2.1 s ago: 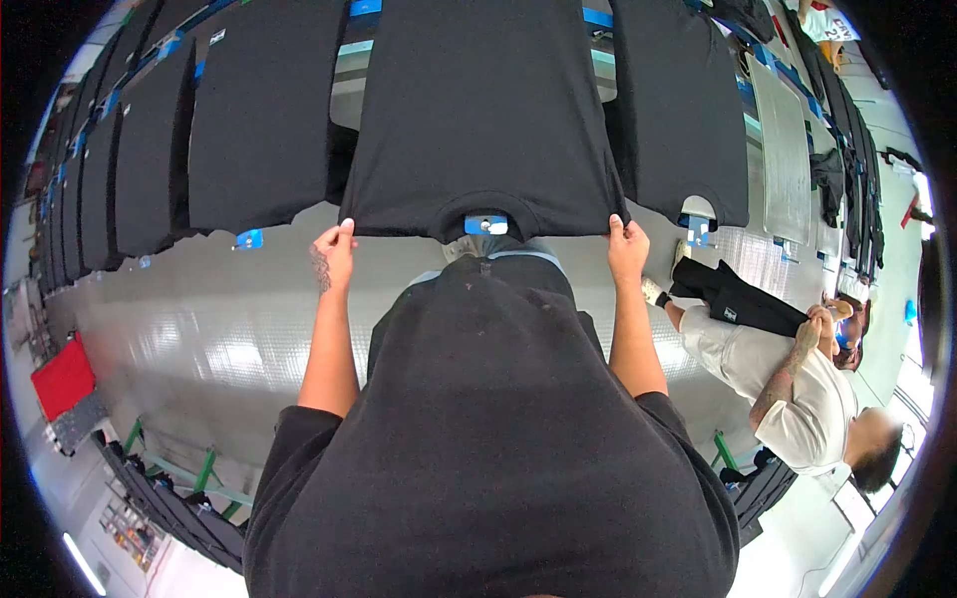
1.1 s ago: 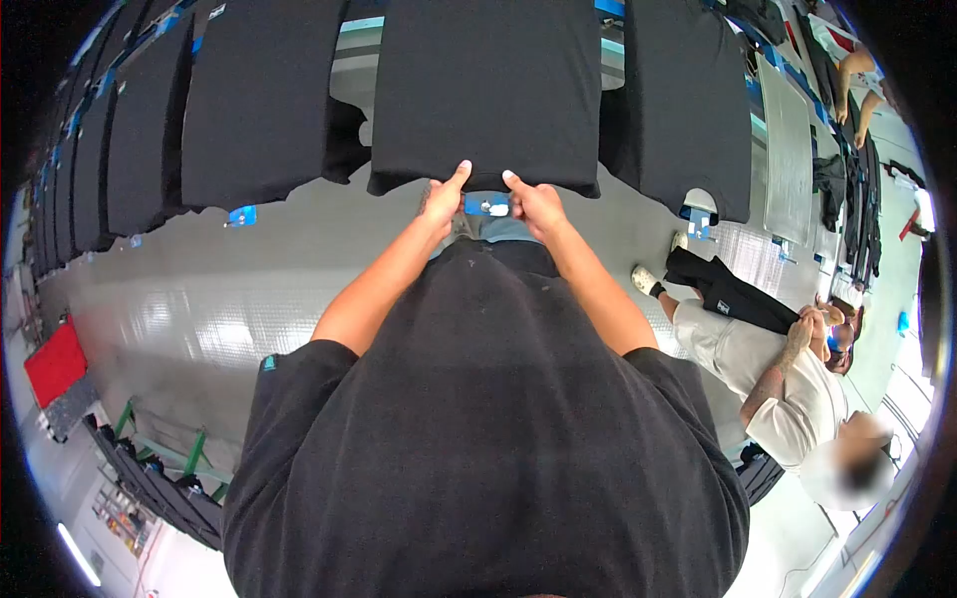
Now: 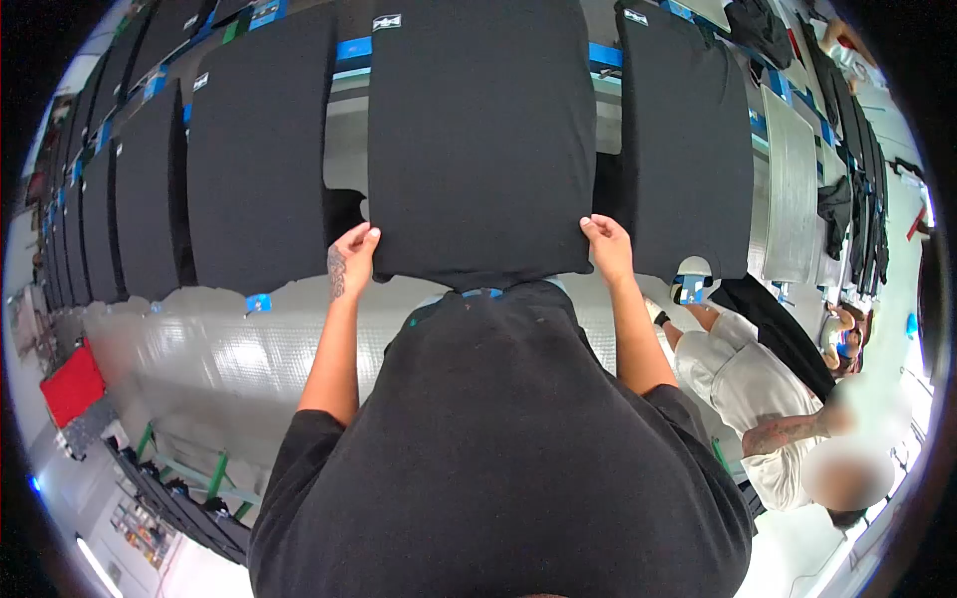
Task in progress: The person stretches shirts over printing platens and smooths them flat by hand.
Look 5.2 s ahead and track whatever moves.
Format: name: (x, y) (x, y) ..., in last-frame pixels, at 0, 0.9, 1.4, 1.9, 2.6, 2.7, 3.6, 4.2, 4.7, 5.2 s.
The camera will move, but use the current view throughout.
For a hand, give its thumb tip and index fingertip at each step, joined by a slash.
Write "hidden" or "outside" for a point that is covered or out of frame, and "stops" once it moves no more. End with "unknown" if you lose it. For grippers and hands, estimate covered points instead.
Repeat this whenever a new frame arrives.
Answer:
black T-shirt: (480, 138) (482, 149) (479, 158) (479, 152) (482, 147) (483, 146) (480, 119) (482, 115) (480, 112) (477, 98)
left hand: (372, 231)/(363, 225) (367, 227)/(382, 227) (356, 227)/(367, 221) (361, 226)/(363, 228) (380, 227)/(386, 226) (380, 227)/(384, 226) (361, 117)/(363, 120) outside/(372, 3) outside outside
right hand: (585, 221)/(586, 221) (589, 218)/(574, 213) (597, 228)/(598, 216) (596, 210)/(598, 210) (592, 196)/(575, 194) (597, 196)/(590, 189) (603, 124)/(602, 142) (589, 5)/(597, 18) outside/(592, 5) outside

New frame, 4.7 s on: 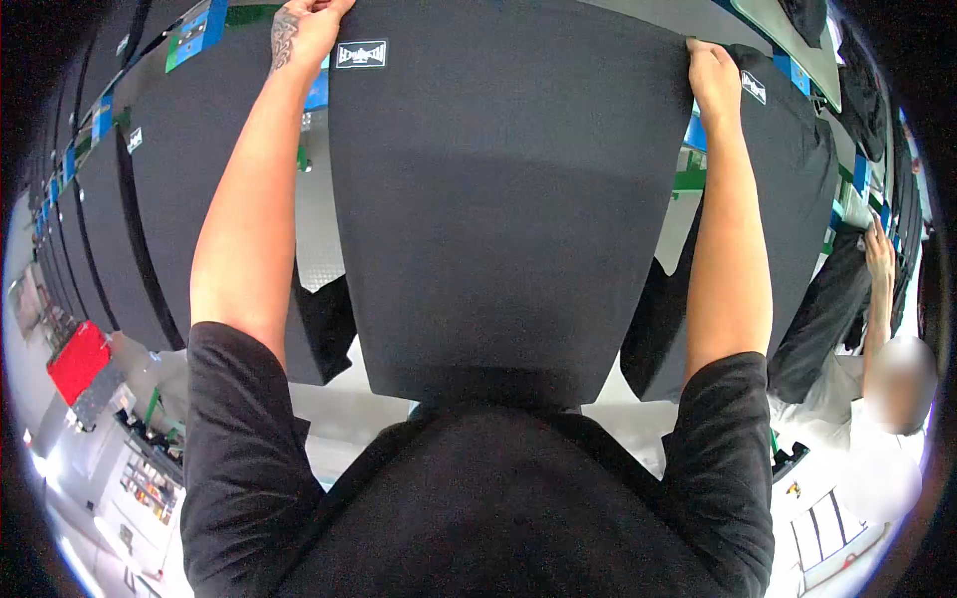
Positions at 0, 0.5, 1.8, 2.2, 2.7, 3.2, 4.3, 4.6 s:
black T-shirt: (501, 194) (498, 193) (528, 287) stops
black T-shirt: (785, 209) (785, 209) (785, 209) (785, 209) (785, 209) (785, 209) (753, 305) (749, 324)
left hand: outside (432, 21)/outside (473, 430)/(488, 414) (420, 412)/(403, 398) (550, 421)/(542, 412) (635, 428)/(630, 405) (620, 373)/(618, 369) (626, 378)/(616, 368)
right hand: (690, 39)/(693, 44) (640, 21)/(650, 9) (522, 435)/(514, 421) (549, 454)/(552, 440) (671, 455)/(677, 442) (671, 429)/(674, 416) (765, 358)/(756, 360) (760, 368)/(752, 375)

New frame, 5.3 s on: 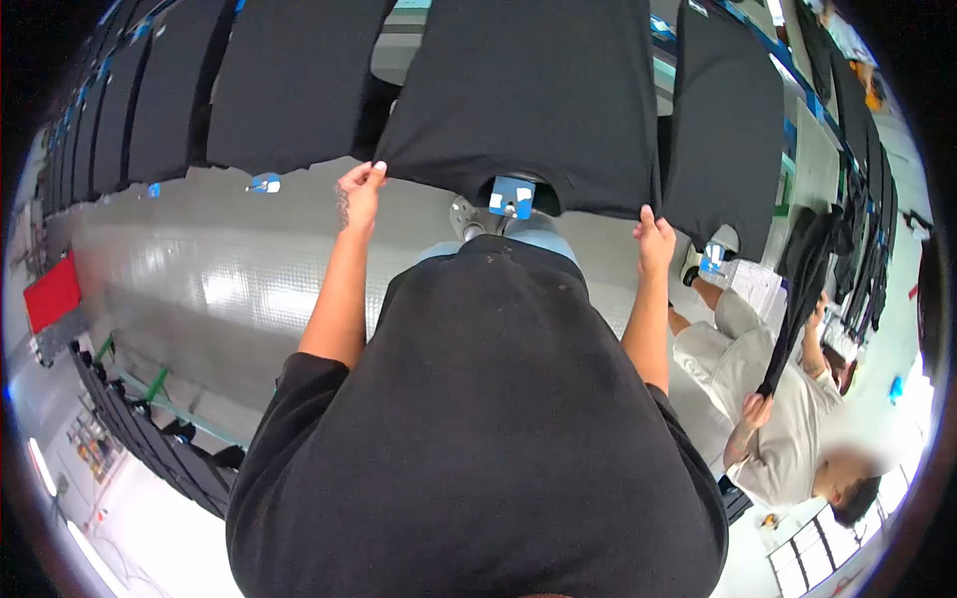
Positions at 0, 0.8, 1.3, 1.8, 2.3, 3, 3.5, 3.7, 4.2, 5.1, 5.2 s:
black T-shirt: (526, 97) (522, 113) (524, 112) (526, 87) (525, 87) (536, 49) (539, 46) (535, 53) (523, 71) (531, 77) (530, 74)
left hand: (380, 163)/(380, 164) (376, 188)/(378, 186) (377, 190)/(378, 192) (452, 188)/(451, 195) (493, 178)/(477, 197) (422, 140)/(421, 146) (422, 117)/(414, 122) (422, 111)/(423, 117) (398, 101)/(404, 106) (423, 107)/(421, 110) (423, 105)/(424, 112)
right hand: (646, 205)/(642, 226) (636, 229)/(631, 243) (630, 229)/(626, 245) (567, 212)/(567, 227) (543, 185)/(544, 203) (623, 173)/(625, 185) (623, 152)/(618, 153) (622, 155)/(613, 155) (628, 158)/(608, 154) (625, 147)/(616, 146) (621, 153)/(613, 154)

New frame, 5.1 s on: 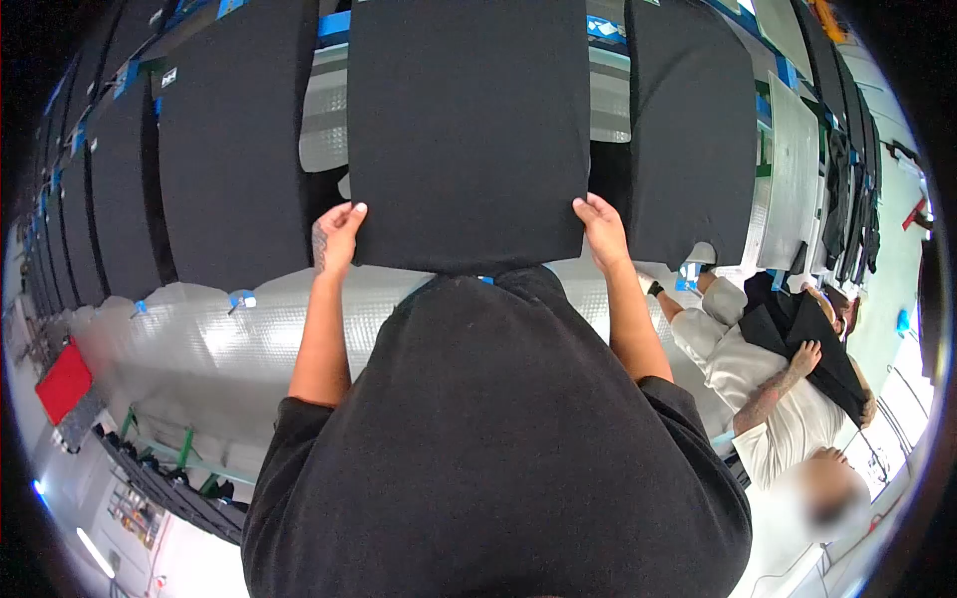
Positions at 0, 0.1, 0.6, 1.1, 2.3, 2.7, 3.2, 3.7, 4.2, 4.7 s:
black T-shirt: (468, 132) (467, 128) (468, 108) (467, 96) stops
left hand: (363, 205)/(362, 203) (361, 205)/(365, 208) (359, 189)/(336, 179) (426, 24)/outside (469, 295)/(479, 266) (475, 290)/(480, 264) (476, 272)/(475, 257) (476, 284)/(469, 269) (488, 290)/(473, 265) (497, 300)/(475, 267)
right hand: (579, 197)/(570, 196) (577, 204)/(568, 205) (569, 202)/(593, 182) (497, 29)/outside (492, 255)/(494, 220) (504, 292)/(491, 268) (498, 267)/(489, 256) (525, 278)/(509, 265) (602, 280)/(597, 271) (624, 292)/(617, 302)

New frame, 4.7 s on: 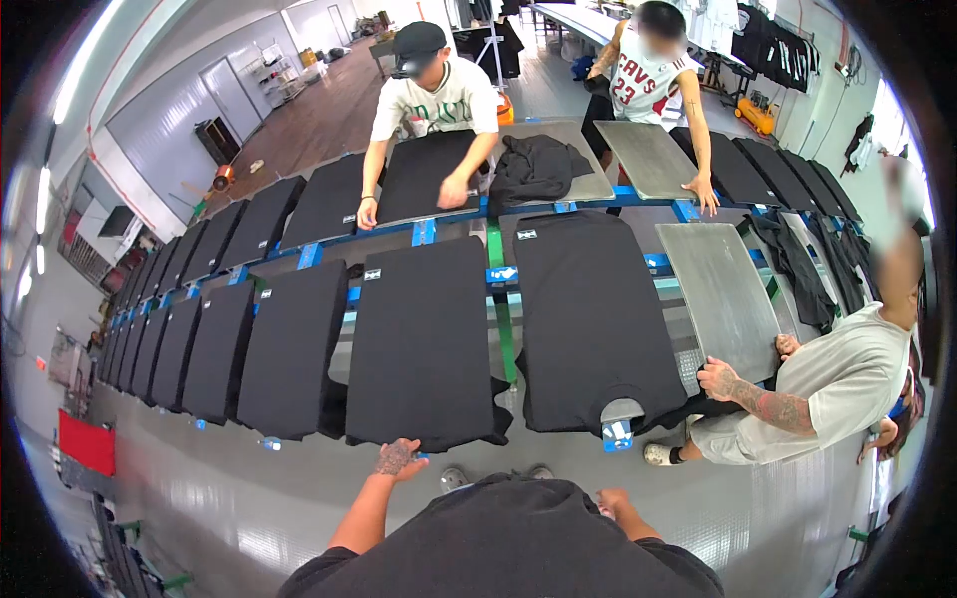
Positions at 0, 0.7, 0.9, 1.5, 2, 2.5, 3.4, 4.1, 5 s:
left hand: (427, 463)/(417, 442) (427, 464)/(411, 442) (426, 464)/(409, 444) (436, 462)/(419, 443) (437, 456)/(419, 443) (438, 347)/(436, 345) (537, 318)/(588, 262) (861, 270)/(864, 257) (753, 359)/(703, 319)
right hand: (600, 488)/(594, 499) (593, 480)/(592, 487) (590, 484)/(592, 488) (603, 484)/(606, 490) (618, 476)/(618, 481) (591, 468)/(592, 466) (623, 504)/(630, 502) (642, 452)/(644, 447) (672, 465)/(674, 470)

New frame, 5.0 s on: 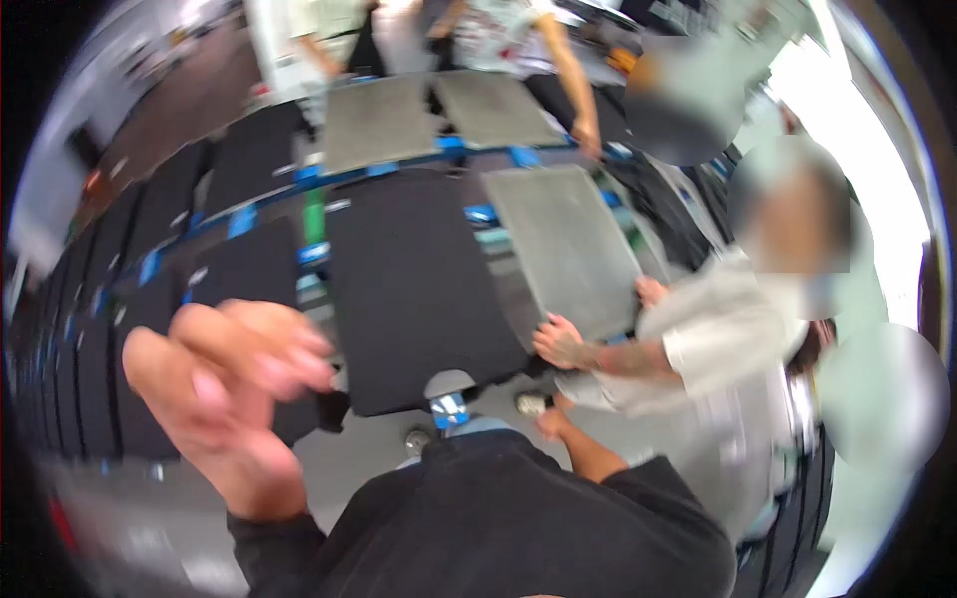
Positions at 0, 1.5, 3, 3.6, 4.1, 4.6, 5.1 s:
black T-shirt: (419, 292) (419, 292) (417, 300) (416, 320) (413, 313) (418, 329) (421, 342)
left hand: (303, 469)/(218, 399) (340, 395)/(346, 400) (360, 405)/(351, 413) (357, 406)/(360, 423) (355, 409)/(350, 425) (347, 421)/(351, 437) (345, 433)/(350, 447)
right hand: (534, 426)/(538, 430) (535, 352)/(523, 366) (522, 368)/(523, 373) (526, 350)/(508, 366) (524, 345)/(537, 362) (534, 360)/(543, 381) (538, 371)/(545, 391)

